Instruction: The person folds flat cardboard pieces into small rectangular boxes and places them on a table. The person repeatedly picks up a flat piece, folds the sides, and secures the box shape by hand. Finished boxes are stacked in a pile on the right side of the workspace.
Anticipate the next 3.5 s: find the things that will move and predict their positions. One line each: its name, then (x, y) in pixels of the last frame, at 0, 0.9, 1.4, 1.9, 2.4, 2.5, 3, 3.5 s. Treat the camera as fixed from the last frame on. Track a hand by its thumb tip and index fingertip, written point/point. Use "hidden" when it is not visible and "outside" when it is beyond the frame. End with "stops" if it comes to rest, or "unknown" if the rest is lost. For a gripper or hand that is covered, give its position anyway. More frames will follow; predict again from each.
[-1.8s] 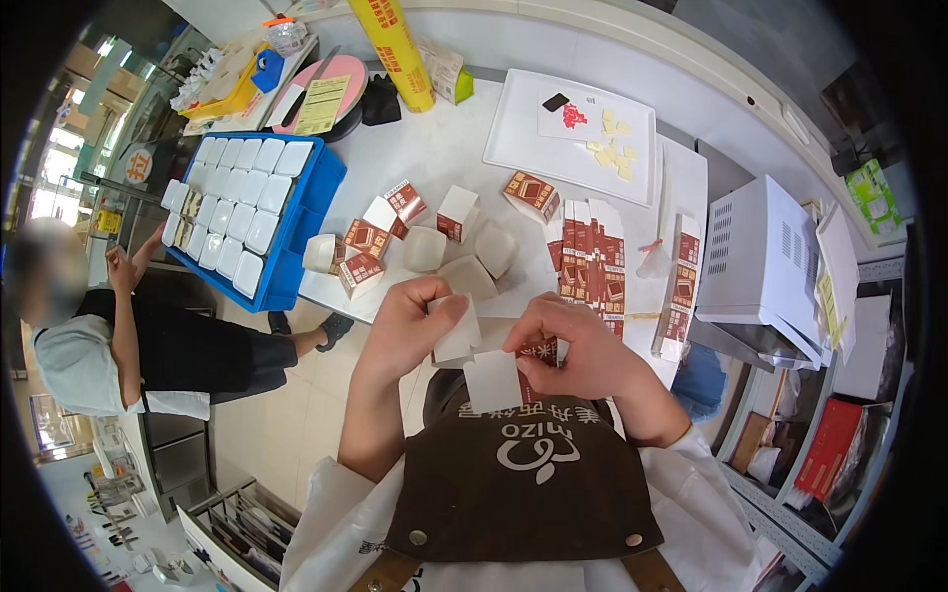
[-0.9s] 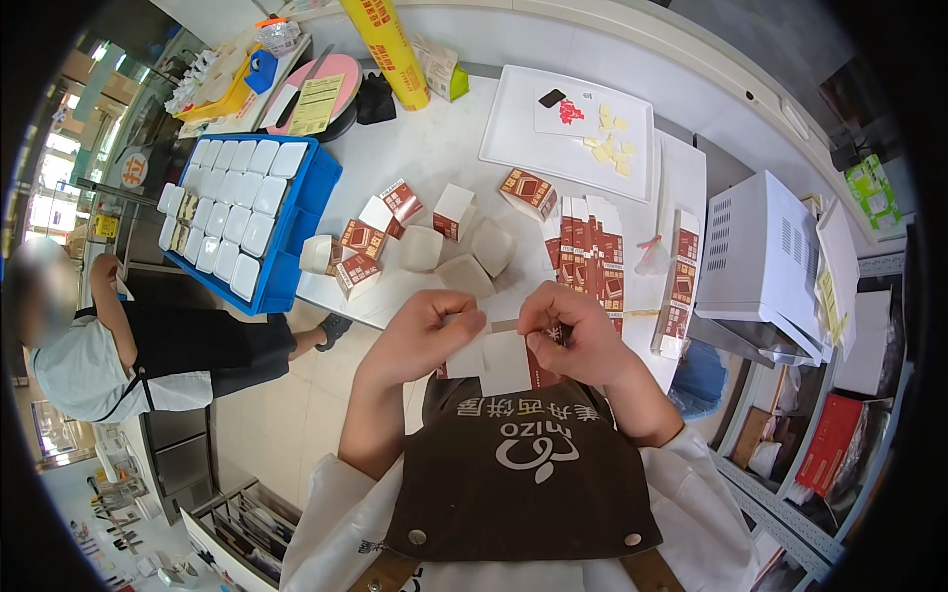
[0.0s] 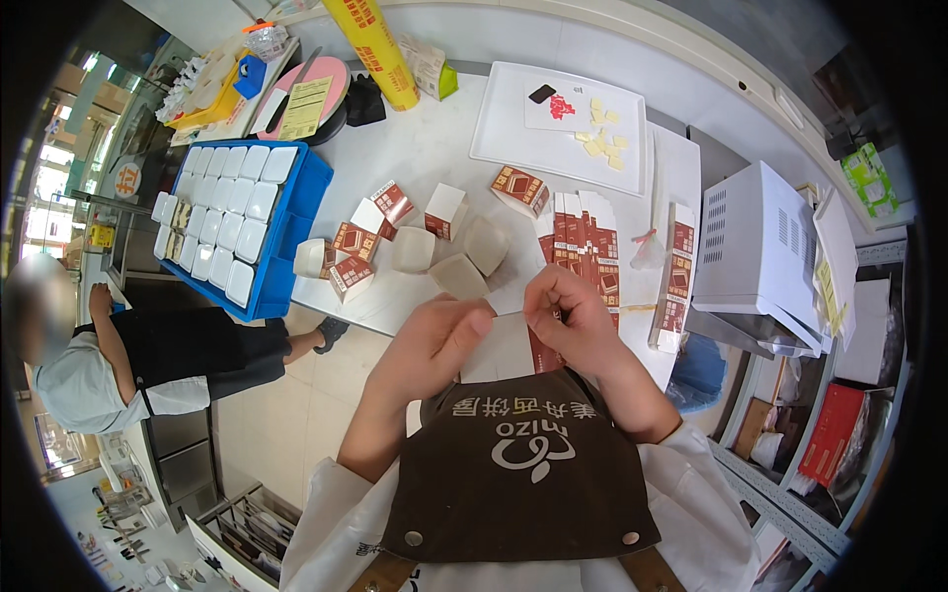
red and white cardboard sleeve: (507, 346) (525, 326) (539, 297) (360, 248) (329, 209) stops
red and white cardboard sleeve: hidden hidden hidden hidden (599, 273) (601, 274) (643, 284) (472, 290)
left hand: (498, 331)/(484, 328) (507, 336)/(503, 274) (497, 327)/(522, 312) (345, 259)/(342, 255) (380, 237)/(356, 224) (404, 243)/(381, 225) (489, 288)/(490, 273) (390, 232)/(422, 202)
right hand: (529, 318)/(527, 308) (549, 254)/(518, 268) (563, 257)/(538, 260) (577, 303)/(596, 281) (585, 318)/(610, 286) (589, 316)/(613, 285) (624, 301)/(626, 300) (544, 332)/(538, 321)

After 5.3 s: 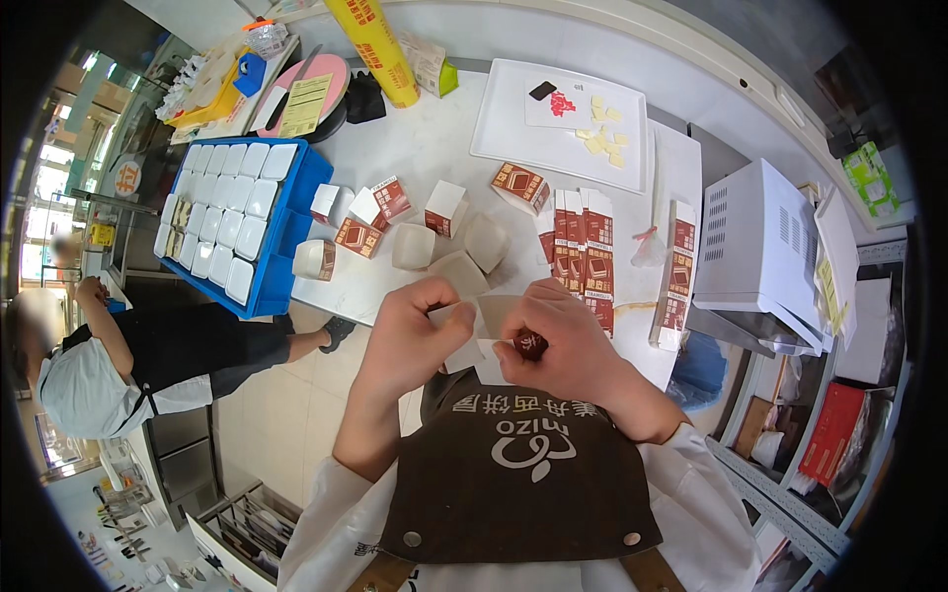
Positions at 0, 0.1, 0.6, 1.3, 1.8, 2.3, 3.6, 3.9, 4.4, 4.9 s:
red and white cardboard sleeve: (486, 334) (486, 339) (510, 324) (515, 322) (512, 310) (525, 327) (404, 263) (358, 285) (368, 276) (368, 276)
left hand: (465, 310)/(453, 323) (479, 313)/(462, 327) (519, 363)/(509, 289) (498, 356)/(494, 275) (476, 324)/(480, 265) (511, 323)/(522, 284) (399, 288)/(398, 292) (345, 293)/(369, 298) (428, 305)/(441, 319) (580, 325)/(576, 328)
right hand: (504, 347)/(520, 339) (506, 330)/(522, 326) (518, 299)/(528, 300) (557, 278)/(535, 291) (560, 291)/(530, 290) (516, 316)/(508, 298) (559, 293)/(576, 268) (580, 313)/(605, 287) (590, 313)/(611, 294) (586, 323)/(608, 296)

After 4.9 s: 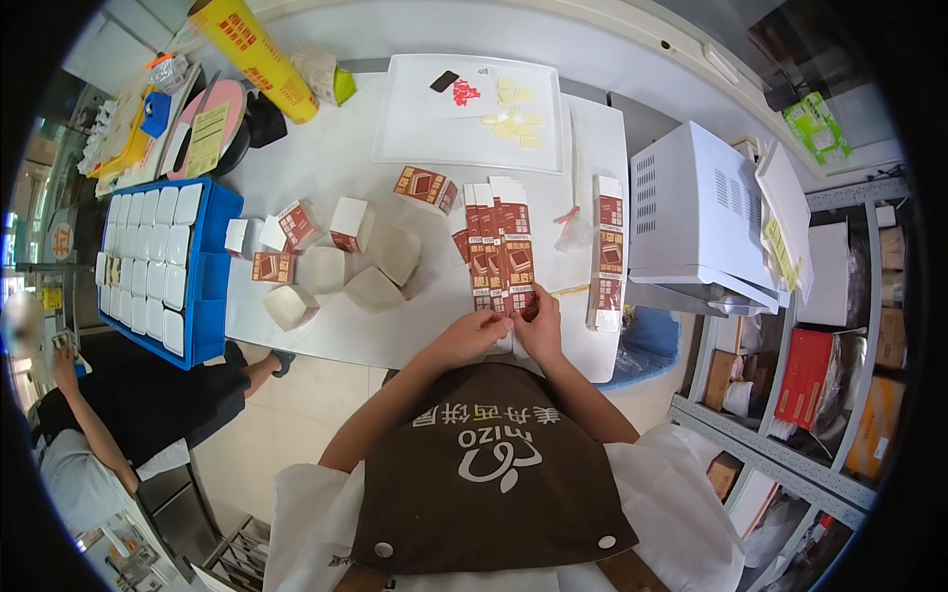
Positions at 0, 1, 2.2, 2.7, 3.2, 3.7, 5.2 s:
red and white cardboard sleeve: (517, 266) (507, 280) (403, 392) (404, 383) (411, 393) (424, 388) (404, 341)
left hand: (506, 322)/(504, 324) (501, 294)/(499, 286) (317, 326)/(343, 326) (384, 347)/(382, 362) (394, 348)/(386, 371) (424, 359)/(410, 362) (392, 330)/(402, 284)
right hand: (516, 315)/(535, 284) (529, 332)/(535, 284) (450, 363)/(460, 366) (423, 388)/(441, 370) (422, 383)/(434, 371) (428, 349)/(439, 348) (449, 336)/(442, 323)

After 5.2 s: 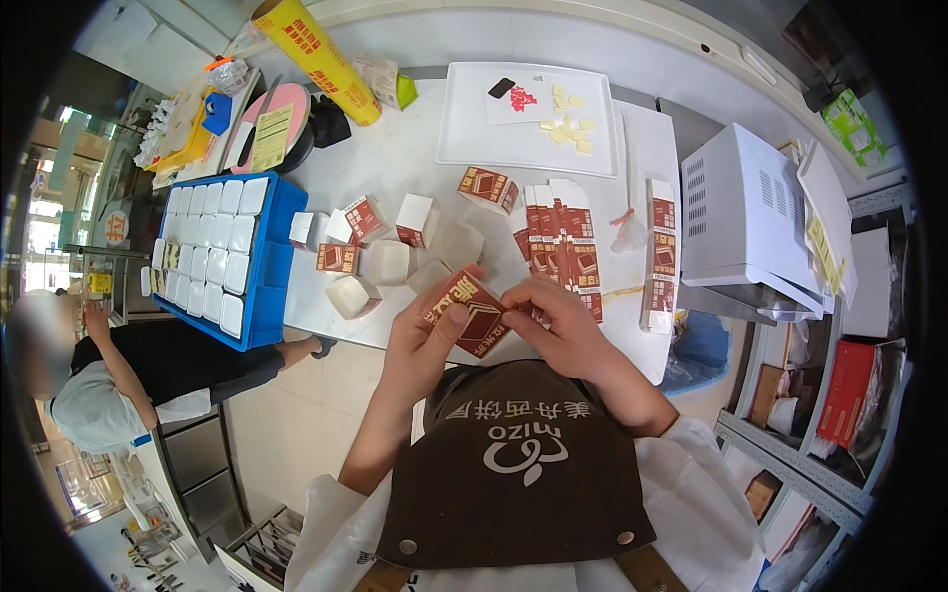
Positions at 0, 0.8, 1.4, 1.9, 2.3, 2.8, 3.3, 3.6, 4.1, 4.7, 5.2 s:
red and white cardboard sleeve: (471, 314) (416, 319) (411, 285) stops
red and white cardboard sleeve: hidden (576, 249) (576, 249) (605, 263) (574, 241) (483, 312) (439, 380) (450, 357) (448, 363) (480, 357) (490, 316)
red and white cardboard sleeve: (487, 189) (487, 189) (487, 189) (487, 189) (439, 171) (432, 175) stops
left hand: (459, 306)/(469, 268) (386, 324)/(417, 328) (349, 283)/(374, 288) (490, 298)/(495, 276) (475, 214)/(477, 191) (421, 211)/(441, 237) (371, 266)/(389, 307) (402, 301)/(414, 320) (433, 314)/(428, 336) (473, 338)/(454, 343) (476, 357)/(452, 283)
right hand: (511, 320)/(505, 307) (545, 299)/(559, 273) (576, 300)/(593, 270) (610, 292)/(611, 291) (607, 292)/(605, 296) (544, 330)/(531, 317) (534, 363)/(525, 369) (489, 344)/(485, 325) (484, 364)/(468, 343) (494, 319)/(496, 300) (521, 278)/(505, 271)

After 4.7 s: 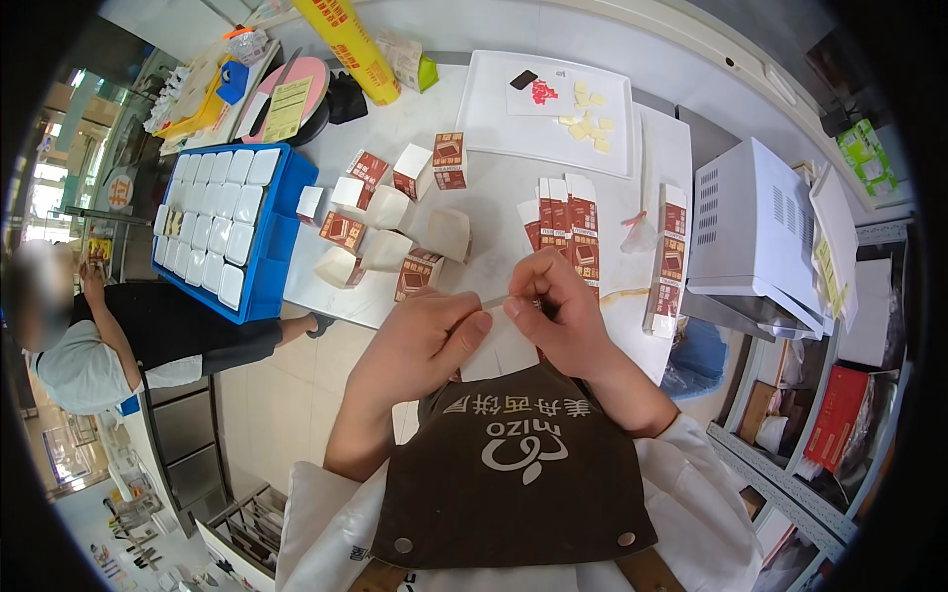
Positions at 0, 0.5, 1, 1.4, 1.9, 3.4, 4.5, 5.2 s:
red and white cardboard sleeve: (496, 340) (508, 300) (518, 295) (530, 279) (386, 201) stops
red and white cardboard sleeve: hidden hidden hidden hidden (583, 250) (469, 305) (490, 320) (498, 341)
left hand: (486, 322)/(465, 327) (488, 342)/(469, 264) (468, 298)/(489, 270) (507, 319)/(526, 304) (391, 226)/(413, 231) (376, 227)/(413, 220) (468, 272)/(450, 293) (485, 295)/(467, 310)
right hand: (509, 305)/(513, 285) (539, 266)/(522, 257) (571, 259)/(542, 254) (557, 255)/(544, 227) (568, 305)/(593, 277) (633, 324)/(569, 322) (516, 331)/(526, 324) (517, 344)/(512, 321)

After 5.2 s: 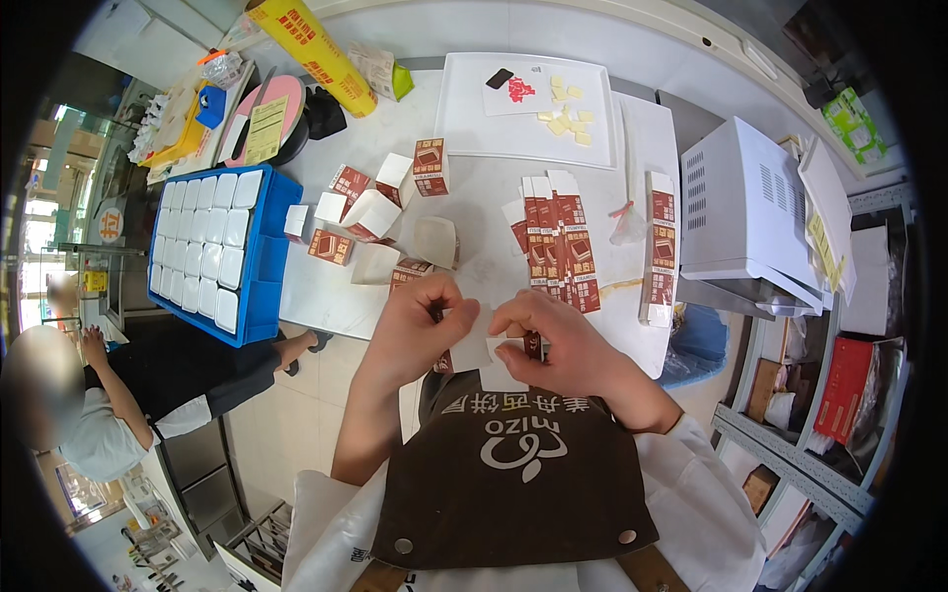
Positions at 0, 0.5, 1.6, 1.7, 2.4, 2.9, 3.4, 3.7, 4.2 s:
red and white cardboard sleeve: (486, 349) (498, 340) (514, 305) (468, 281) (450, 223) (437, 208) (441, 194) stops
red and white cardboard sleeve: hidden hidden hidden hidden hidden (571, 246) (591, 256) (480, 276) (459, 344)
left hand: (470, 304)/(454, 321) (486, 312)/(475, 325) (487, 319)/(495, 280) (430, 266)/(463, 252) (412, 238)/(435, 229) (404, 224)/(416, 232) (460, 269)/(468, 265) (407, 245)/(441, 227) (366, 252)/(383, 282)
right hand: (505, 351)/(497, 329) (511, 307)/(515, 290) (572, 255)/(534, 254) (550, 274)/(518, 269) (531, 279)/(528, 262) (567, 298)/(586, 269) (600, 283)/(602, 279) (540, 298)/(537, 302) (563, 354)/(540, 339)

